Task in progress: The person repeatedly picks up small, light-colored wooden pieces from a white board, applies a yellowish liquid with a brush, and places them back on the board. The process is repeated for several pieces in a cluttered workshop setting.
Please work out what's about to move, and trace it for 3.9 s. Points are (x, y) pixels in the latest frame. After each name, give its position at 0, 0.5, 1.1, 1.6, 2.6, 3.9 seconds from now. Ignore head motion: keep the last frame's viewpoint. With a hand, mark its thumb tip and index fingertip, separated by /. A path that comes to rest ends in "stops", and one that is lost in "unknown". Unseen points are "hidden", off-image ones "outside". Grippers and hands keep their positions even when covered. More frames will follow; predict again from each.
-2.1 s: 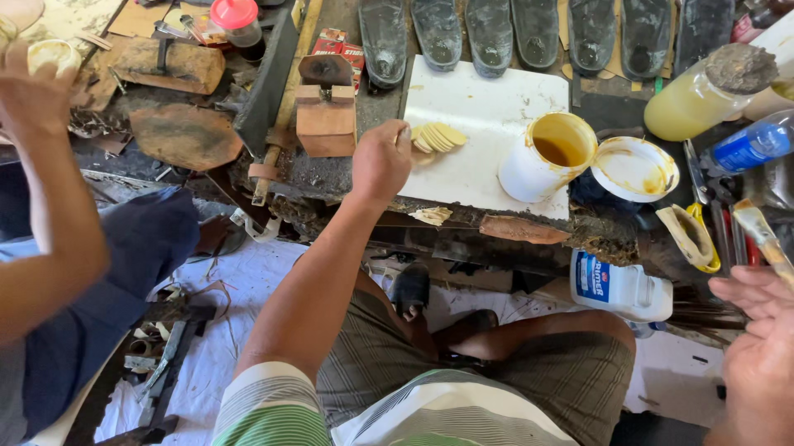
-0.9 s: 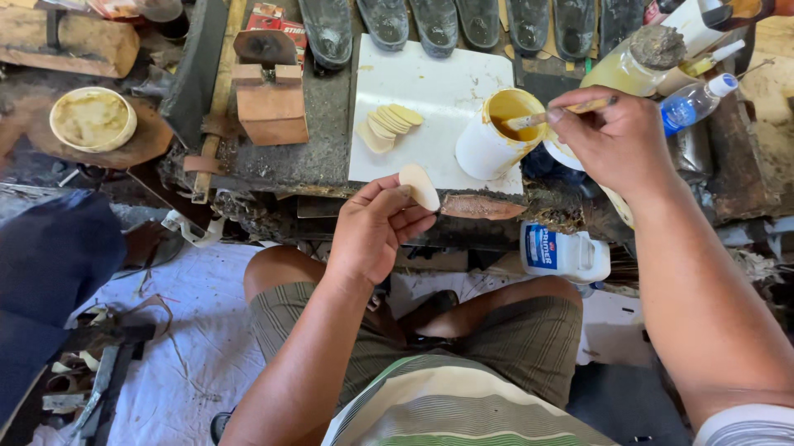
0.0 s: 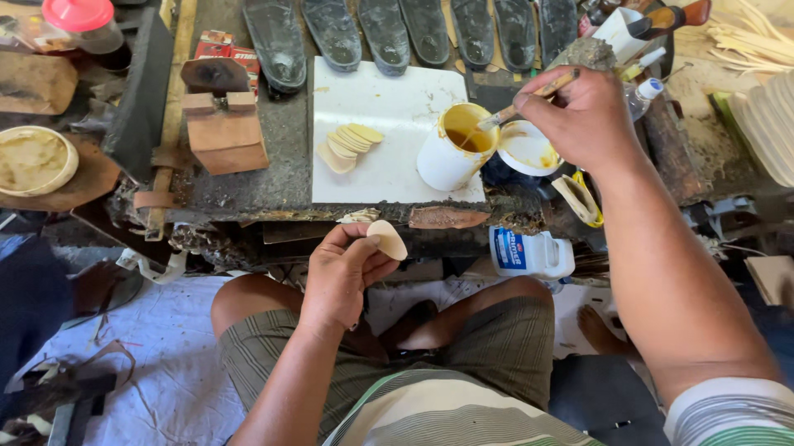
wooden-handled glue brush: (524, 102) (488, 117) (534, 182) (524, 256) (519, 259) (544, 270)
small pale oval piece: (387, 239) (385, 245) (419, 233) (433, 246) (443, 250) (463, 260)
left hand: (375, 237)/(372, 235) (371, 244)/(375, 230) (403, 230)/(411, 226) (420, 239)/(430, 235) (428, 242)/(440, 241) (449, 274)/(455, 244)
right hand: (517, 99)/(515, 99) (482, 116)/(480, 118) (530, 182)/(524, 178) (508, 261)/(506, 251) (507, 267)/(503, 257) (535, 276)/(537, 260)

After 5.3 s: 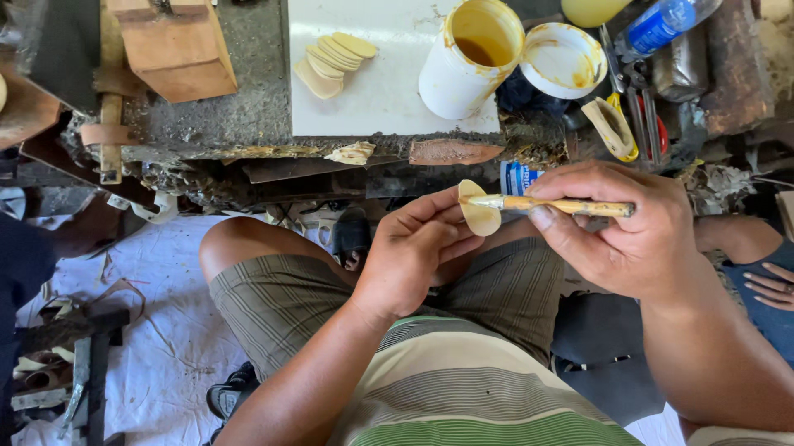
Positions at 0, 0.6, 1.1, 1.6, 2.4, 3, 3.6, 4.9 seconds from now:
wooden-handled glue brush: (550, 206) (561, 228) (584, 213) (545, 206) (589, 226) (577, 245) (587, 217) (579, 227)
small pale oval piece: (479, 207) (474, 209) (467, 206) (474, 203) outside outside outside outside
fanned stack of pale oval pieces: (334, 62) (334, 62) (334, 62) (334, 62) (334, 62) (334, 62) (334, 62) (347, 73)
left hand: (460, 228)/(476, 189) (460, 211)/(471, 196) (451, 208)/(462, 193) (461, 206)/(470, 192) outside outside (354, 35)/(338, 19) (362, 137)/(340, 37)
right hand: (535, 209)/(539, 191) (549, 232)/(548, 216) (562, 217)/(559, 203) (532, 212)/(529, 203) (597, 226)/(592, 218) (592, 240)/(582, 239) (609, 211)/(591, 207) (599, 224)/(586, 219)

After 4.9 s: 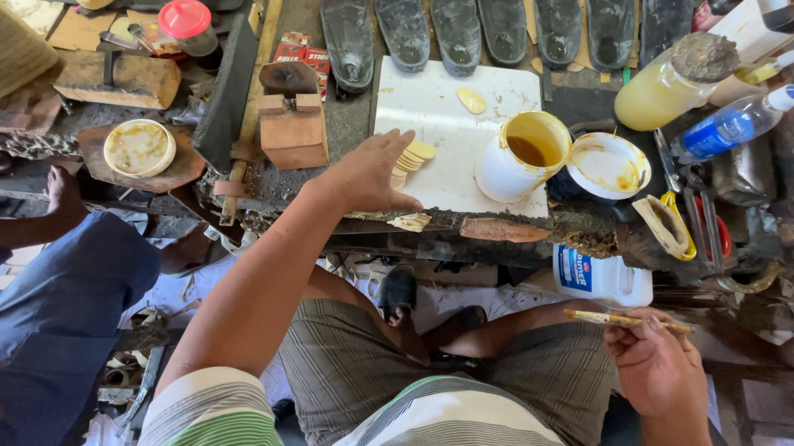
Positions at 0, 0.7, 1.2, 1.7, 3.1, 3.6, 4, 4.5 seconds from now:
wooden-handled glue brush: (629, 321) (628, 324) (627, 323) (626, 325) (617, 316) (633, 288) (654, 291) (602, 303)
small pale oval piece: hidden hidden hidden hidden (450, 137) (503, 249) (517, 266) (516, 273)
fanned stack of pale oval pieces: (412, 159) (410, 154) (404, 159) (414, 159) hidden (397, 170) stops
left hand: (418, 212)/(410, 131) (399, 189)/(413, 144) (377, 192)/(403, 131) (418, 146)/(424, 126) (449, 135)/(437, 148) (486, 241)/(493, 243) (500, 262)/(504, 255) (497, 265)/(502, 261)
right hand: (651, 321)/(636, 314) (650, 323)/(638, 317) (647, 322)/(634, 316) (651, 323)/(635, 318) (639, 317)/(620, 312) (632, 302)/(639, 281) (662, 303)/(660, 282) (585, 305)/(593, 293)

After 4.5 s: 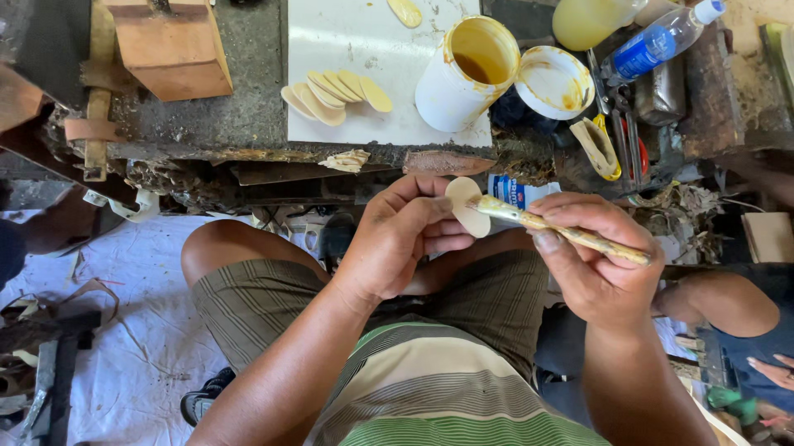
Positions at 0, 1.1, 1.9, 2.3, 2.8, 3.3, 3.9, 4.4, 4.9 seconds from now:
wooden-handled glue brush: (558, 229) (570, 244) (541, 230) (546, 222) (543, 245) (558, 241) (538, 231) (501, 222) (508, 229)
small pale oval piece: (469, 207) (457, 214) (454, 206) (460, 202) (464, 208) (464, 222) (452, 221) (441, 202) (449, 193)
left hand: (449, 201)/(453, 196) (436, 202)/(448, 202) (435, 196)/(445, 197) (438, 205)/(446, 195) (433, 221)/(440, 213) (445, 239)/(461, 207) (435, 235)/(448, 206) (431, 223)/(434, 192) (388, 195)/(426, 183)
right hand: (542, 234)/(550, 220) (532, 240)/(535, 227) (529, 229)/(528, 219) (529, 221)/(537, 205) (521, 245)/(532, 233) (537, 239)/(548, 227) (525, 231)/(531, 219) (487, 224)/(493, 209) (492, 232)/(498, 219)

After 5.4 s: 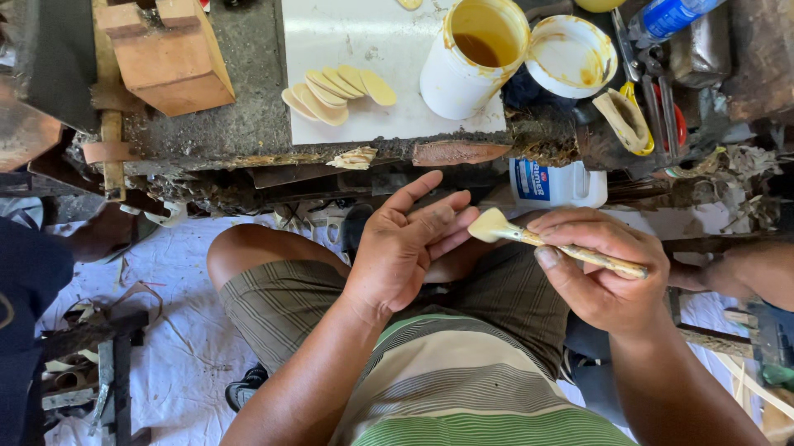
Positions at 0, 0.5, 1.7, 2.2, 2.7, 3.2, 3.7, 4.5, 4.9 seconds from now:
wooden-handled glue brush: (566, 249) (572, 252) (597, 237) (566, 230) (582, 250) (570, 250) (583, 260) (587, 248) (549, 49)
small pale oval piece: (489, 225) (496, 237) (473, 233) (475, 218) (460, 203) (368, 13) (358, 1) stops
small pale oval piece: (378, 88) (378, 88) (378, 88) (378, 88) (378, 88) (378, 88) (378, 88) (378, 88) (400, 154)
left hand: (445, 210)/(440, 177) (467, 239)/(469, 199) (460, 240)/(465, 214) (463, 227)/(467, 199) (446, 212)/(446, 187) (355, 26)/(355, 6) (331, 3)/(339, 1) (379, 48)/(388, 49) (380, 144)/(378, 130)
right hand: (539, 251)/(544, 239) (545, 250)/(551, 237) (575, 243)/(579, 222) (561, 248)/(573, 225) (565, 256)/(568, 236) (554, 259)/(556, 243) (575, 267)/(575, 250) (575, 252)/(576, 236) (538, 46)/(541, 32)

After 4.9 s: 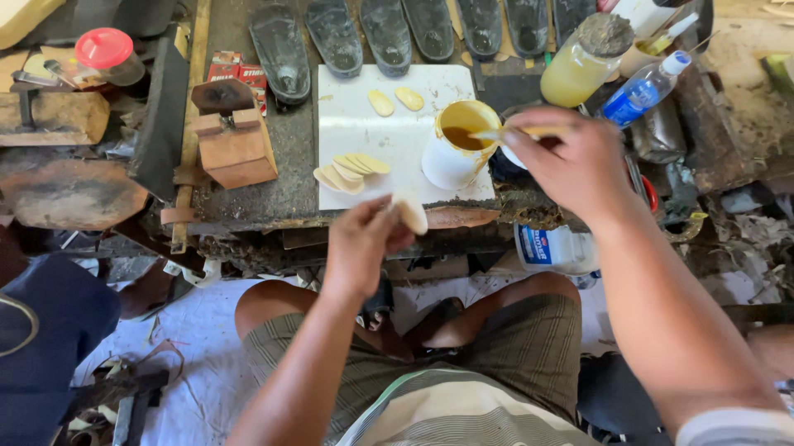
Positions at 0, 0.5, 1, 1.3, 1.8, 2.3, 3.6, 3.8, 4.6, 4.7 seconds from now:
wooden-handled glue brush: (521, 133) (525, 100) (508, 236) (517, 244) (530, 253) (535, 281) (532, 264) (538, 272) (578, 269) (564, 267)
small pale oval piece: (411, 214) (414, 259) (452, 251) (451, 251) (462, 256) (451, 254) (455, 247) (460, 256) (467, 271) (474, 274)
left hand: (394, 206)/(393, 196) (403, 260)/(406, 249) (441, 252)/(446, 240) (440, 251)/(447, 238) (450, 256)/(457, 242) (432, 253)/(444, 243) (431, 253)/(435, 245) (444, 270)/(453, 243) (457, 275)/(464, 257) (464, 277)/(472, 258)
right hand: (513, 131)/(514, 121) (509, 105)/(509, 102) (492, 243)/(490, 231) (499, 249)/(499, 237) (510, 258)/(510, 247) (509, 280)/(509, 270) (516, 269)/(517, 252) (522, 277)/(524, 261) (554, 278)/(560, 259) (542, 271)/(549, 252)

